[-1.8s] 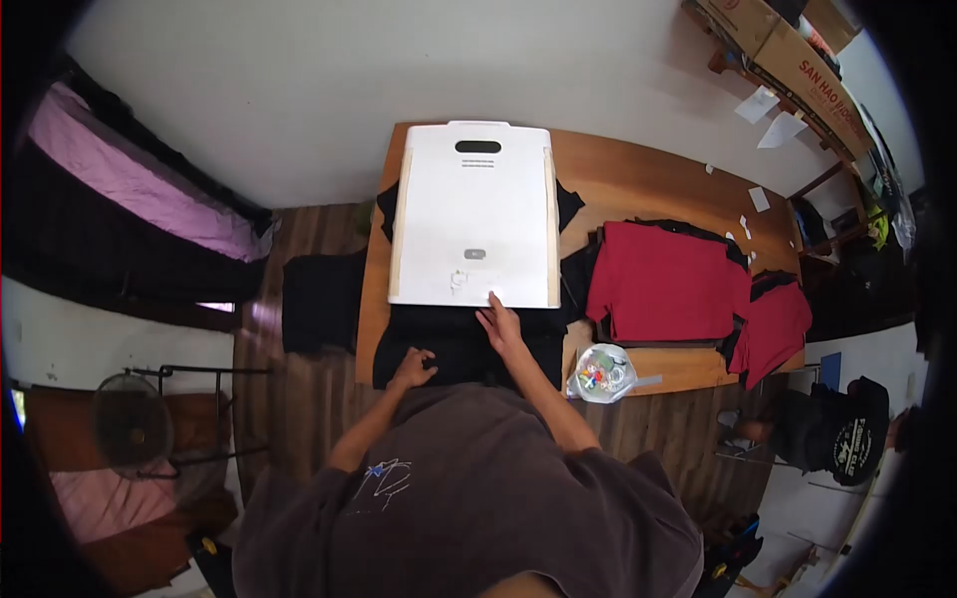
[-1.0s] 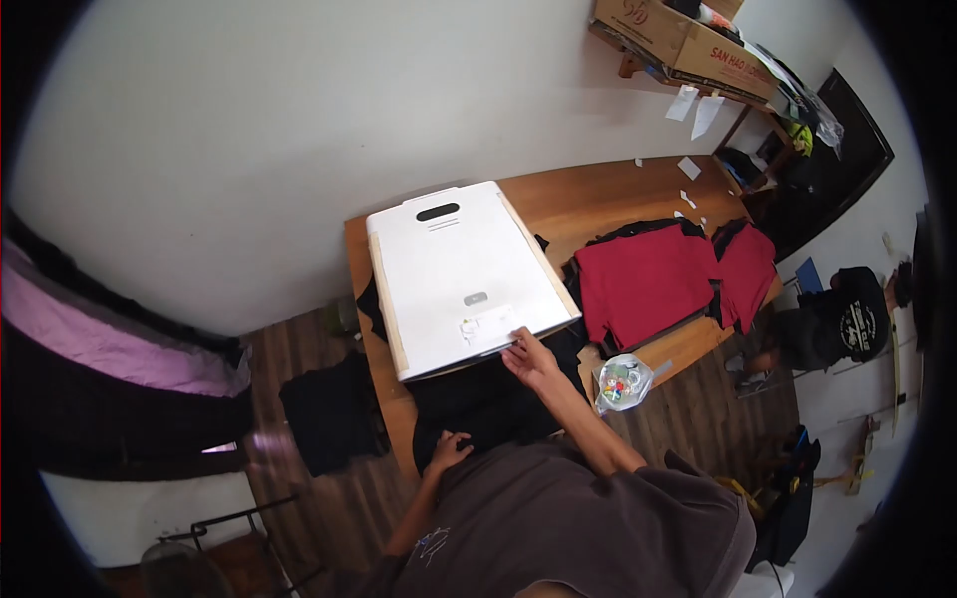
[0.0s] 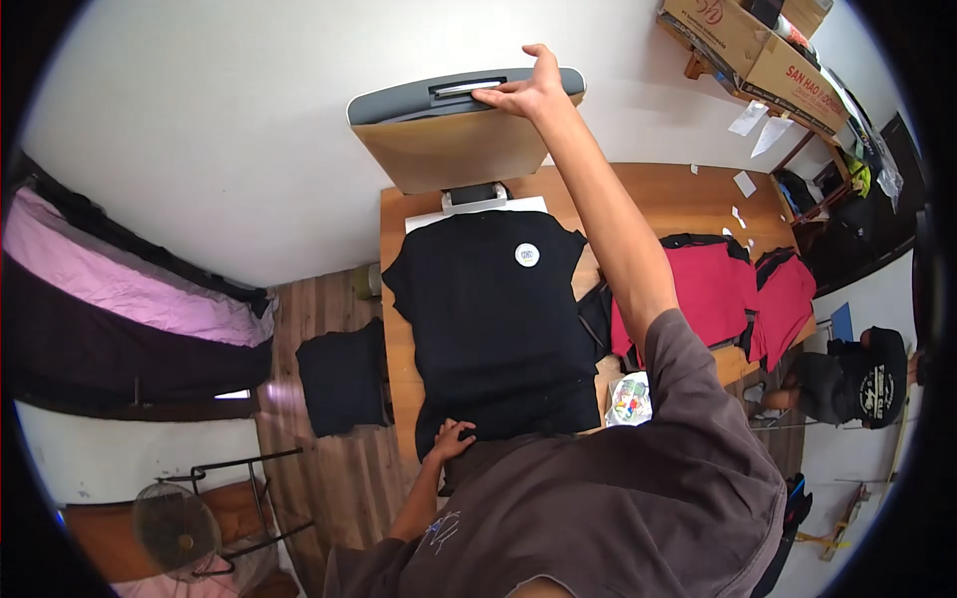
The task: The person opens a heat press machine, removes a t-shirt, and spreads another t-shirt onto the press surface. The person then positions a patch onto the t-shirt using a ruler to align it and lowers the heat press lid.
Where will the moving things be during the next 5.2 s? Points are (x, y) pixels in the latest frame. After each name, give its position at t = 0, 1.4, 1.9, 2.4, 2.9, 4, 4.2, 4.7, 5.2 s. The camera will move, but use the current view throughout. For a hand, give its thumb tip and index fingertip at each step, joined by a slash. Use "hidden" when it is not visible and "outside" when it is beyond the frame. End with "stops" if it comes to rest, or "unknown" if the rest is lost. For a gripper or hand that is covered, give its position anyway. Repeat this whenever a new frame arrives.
black t-shirt with round white patch: (496, 321) (507, 346) (509, 349) (521, 349) (524, 348) (497, 351) (493, 346) (485, 345) (494, 292)
left hand: (474, 441)/(473, 429) (435, 449)/(424, 443) (433, 463)/(422, 462) (436, 469)/(425, 466) (443, 469)/(434, 468) (441, 441)/(428, 439) (437, 444)/(425, 437) (413, 433)/(422, 429) (409, 418)/(408, 413)
right hand: (524, 47)/(494, 95) (547, 398)/(552, 396) (581, 381)/(582, 382) (584, 380)/(583, 379) (580, 381)/(582, 381) (576, 421)/(596, 405) (582, 414)/(601, 408) (624, 386)/(616, 388) (625, 369)/(616, 359)

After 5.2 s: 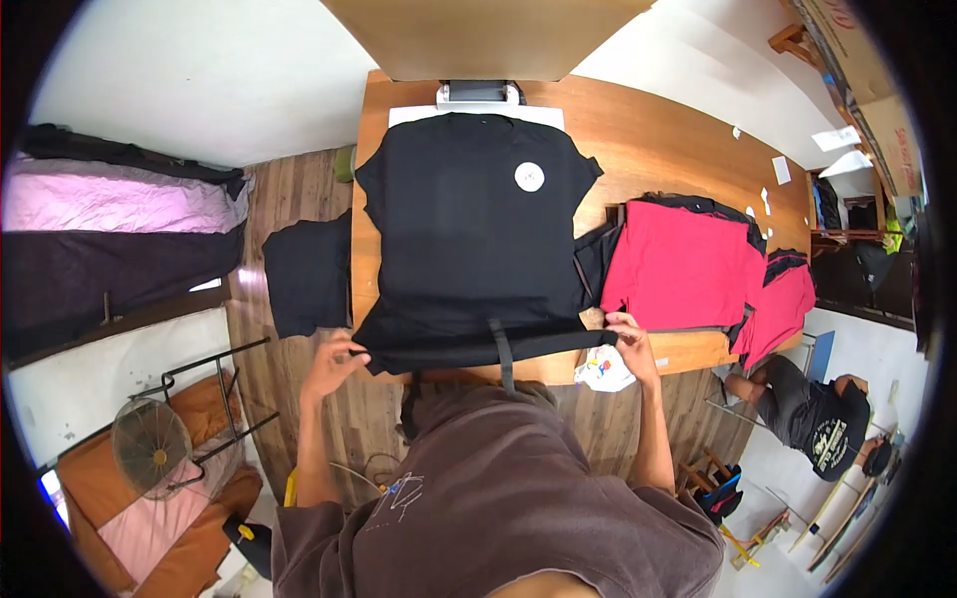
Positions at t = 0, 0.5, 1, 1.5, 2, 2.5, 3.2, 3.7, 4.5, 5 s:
black t-shirt with round white patch: (478, 242) (473, 210) (474, 208) (476, 206) (476, 207) (477, 200) (661, 329) (688, 281) (682, 268) (682, 268)
left hand: (364, 358)/(363, 352) (377, 141)/(378, 149) (363, 127)/(349, 127) (420, 162)/(413, 133) (412, 137)/(402, 123) (392, 134)/(387, 126) (594, 384)/(588, 372) (675, 239)/(661, 226) (351, 336)/(341, 336) (334, 308)/(312, 299)
right hand: (612, 341)/(606, 329) (576, 142)/(572, 149) (588, 133)/(596, 133) (544, 147)/(552, 128) (545, 139)/(561, 133) (566, 129)/(572, 127) (759, 319)/(765, 320) (773, 247)/(784, 241) (598, 373)/(604, 359) (546, 463)/(542, 460)

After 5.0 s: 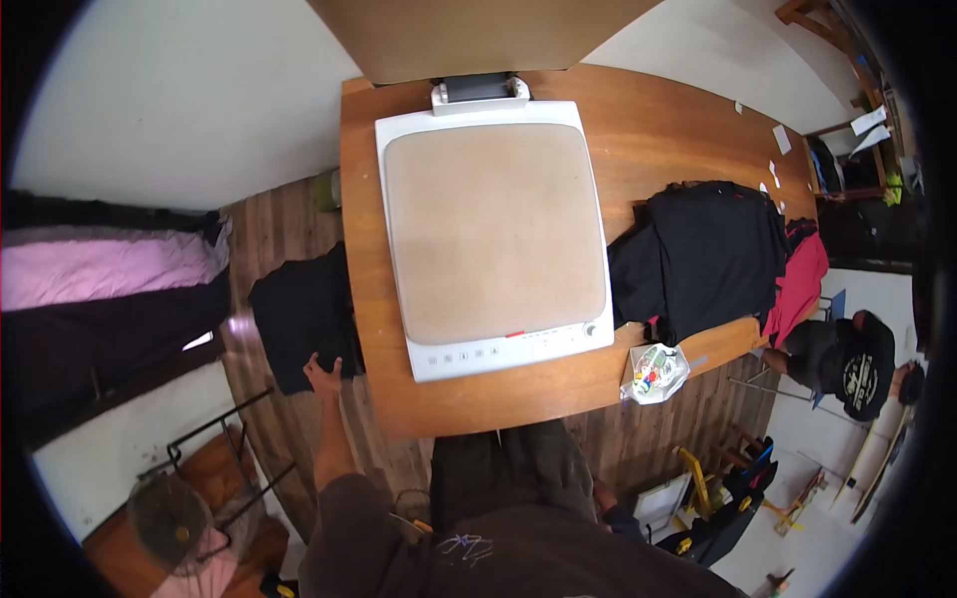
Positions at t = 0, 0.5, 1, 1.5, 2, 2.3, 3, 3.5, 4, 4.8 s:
plain black t-shirt: (302, 318) (305, 314) (301, 318) (297, 315) (296, 311) (292, 308) (287, 295) (281, 330) (274, 352) (586, 478)
left hand: (339, 358)/(312, 351) (335, 343)/(326, 343) (323, 348)/(319, 349) (302, 344)/(301, 346) (296, 335)/(293, 337) (284, 326)/(281, 328) (254, 277)/(240, 276) (256, 353)/(243, 347) (214, 355)/(209, 349) (530, 452)/(521, 430)
right hand: (595, 482)/(589, 479) (582, 471)/(577, 473) (590, 507)/(585, 509) (454, 289)/(418, 304) (616, 264)/(581, 240) (594, 348)/(586, 342) (604, 454)/(597, 455) (597, 454)/(591, 455) (612, 456)/(606, 457) (595, 415)/(551, 370)

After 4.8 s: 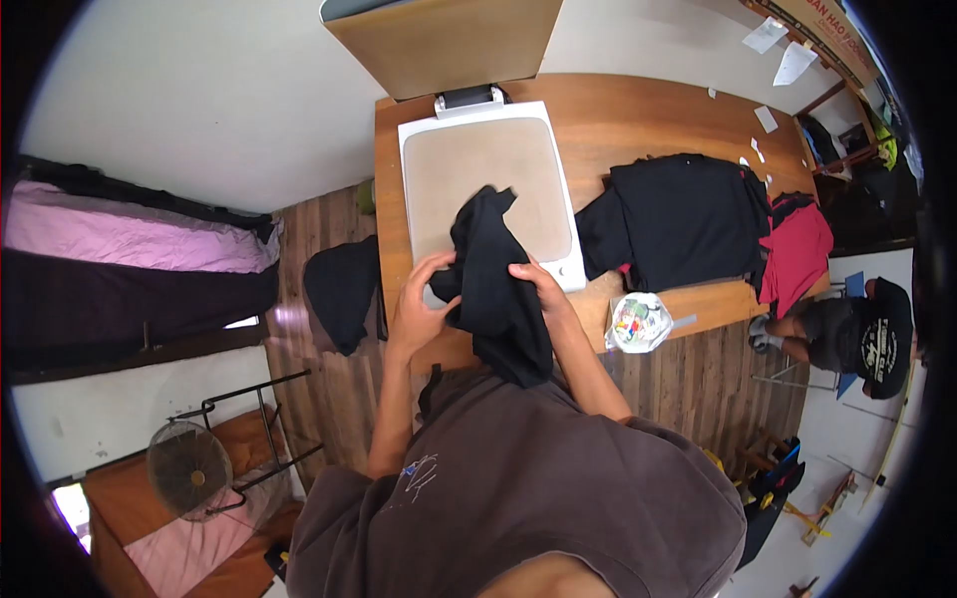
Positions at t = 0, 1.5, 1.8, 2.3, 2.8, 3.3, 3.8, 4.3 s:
plain black t-shirt: (493, 287) (546, 294) (556, 335) (538, 480) (512, 352) (486, 258) (507, 311) (490, 271)
left hand: (465, 284)/(455, 260) (320, 337)/(321, 305) (293, 372)/(297, 360) (468, 331)/(469, 318) (447, 343)/(448, 331) (331, 208)/(307, 177) (256, 295)/(199, 288) (211, 253)/(211, 268)
right hand: (512, 262)/(489, 245) (745, 225)/(735, 239) (746, 320)/(740, 277) (556, 313)/(550, 302) (591, 315)/(583, 308) (659, 252)/(670, 193) (765, 269)/(793, 220) (776, 186)/(776, 163)

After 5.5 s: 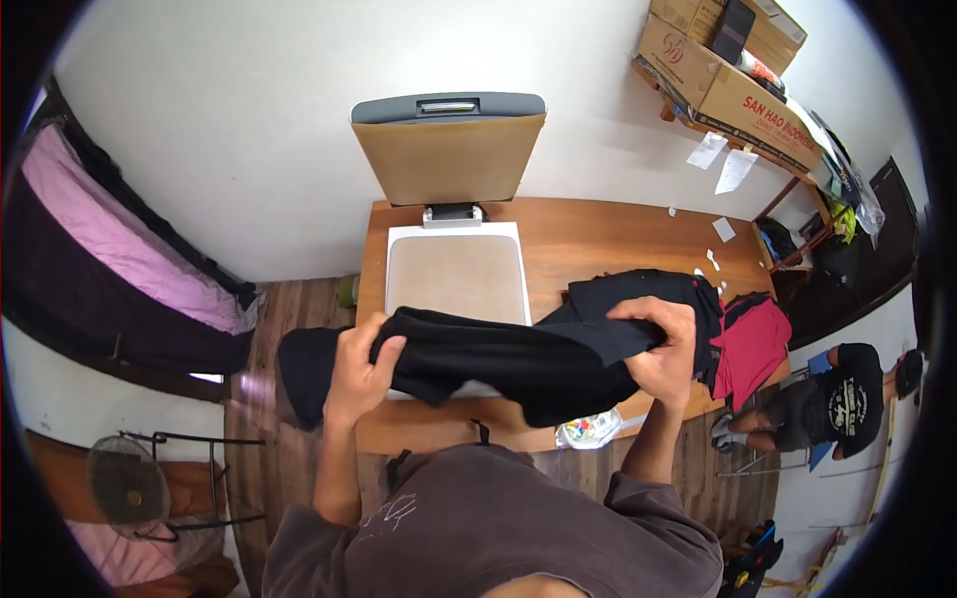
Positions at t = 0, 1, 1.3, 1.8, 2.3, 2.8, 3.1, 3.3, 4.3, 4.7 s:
plain black t-shirt: (508, 359) (489, 383) (486, 395) (485, 372) (474, 355) (464, 341) (459, 335) (443, 399) (494, 389) (498, 393)
left hand: (409, 338)/(399, 331) (313, 381)/(324, 359) (312, 380)/(302, 361) (295, 350)/(277, 339) (285, 324)/(271, 322) (297, 298)/(296, 294) (285, 292)/(280, 294) (232, 360)/(316, 320) (467, 362)/(468, 371) (472, 368)/(475, 379)
right hand: (621, 334)/(617, 312) (677, 352)/(671, 338) (666, 363)/(678, 337) (674, 329)/(675, 318) (651, 328)/(667, 315) (630, 320)/(636, 315) (627, 327)/(643, 305) (618, 339)/(611, 318) (536, 369)/(537, 351) (534, 401)/(529, 373)

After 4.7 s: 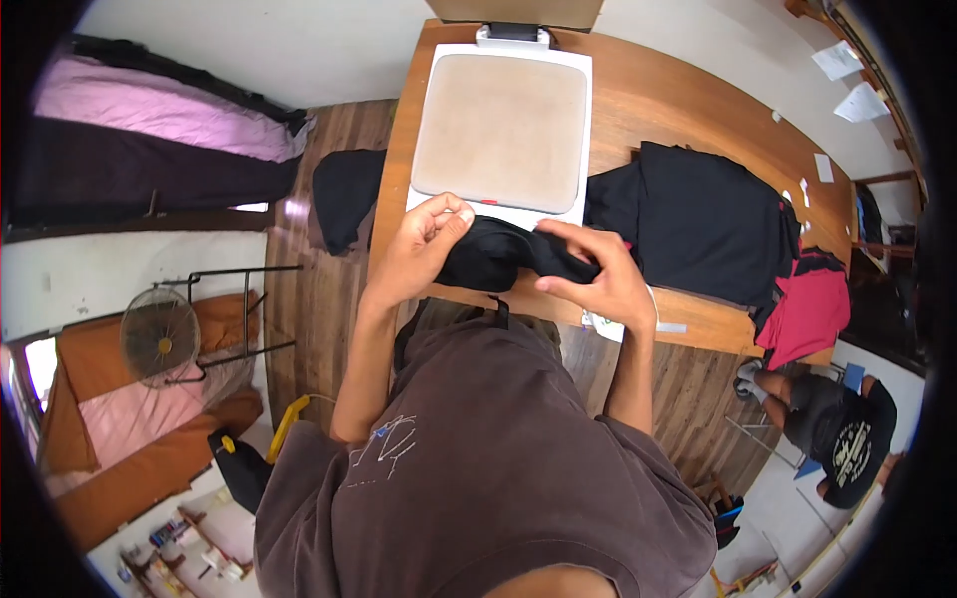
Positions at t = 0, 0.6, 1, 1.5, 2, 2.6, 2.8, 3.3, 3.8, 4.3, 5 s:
plain black t-shirt: (496, 254) (501, 255) (499, 245) (496, 237) (489, 236) (552, 304) (525, 242) (446, 172) (424, 167) (416, 202) (479, 286)
left hand: (468, 213)/(470, 227) (475, 187)/(494, 212) (480, 181)/(498, 215) (434, 170)/(463, 189) (430, 189)/(461, 204) (518, 261)/(541, 224) (370, 131)/(382, 135) (268, 132)/(263, 110) (255, 115)/(252, 106) (245, 156)/(237, 139) (512, 369)/(495, 356)
right hand: (542, 278)/(545, 236) (505, 260)/(522, 222) (510, 243)/(519, 217) (525, 279)/(531, 284) (539, 240)/(583, 229) (559, 265)/(560, 240) (646, 266)/(690, 205) (737, 145)/(740, 128) (795, 121)/(779, 163) (769, 221)/(777, 195) (641, 261)/(652, 248)

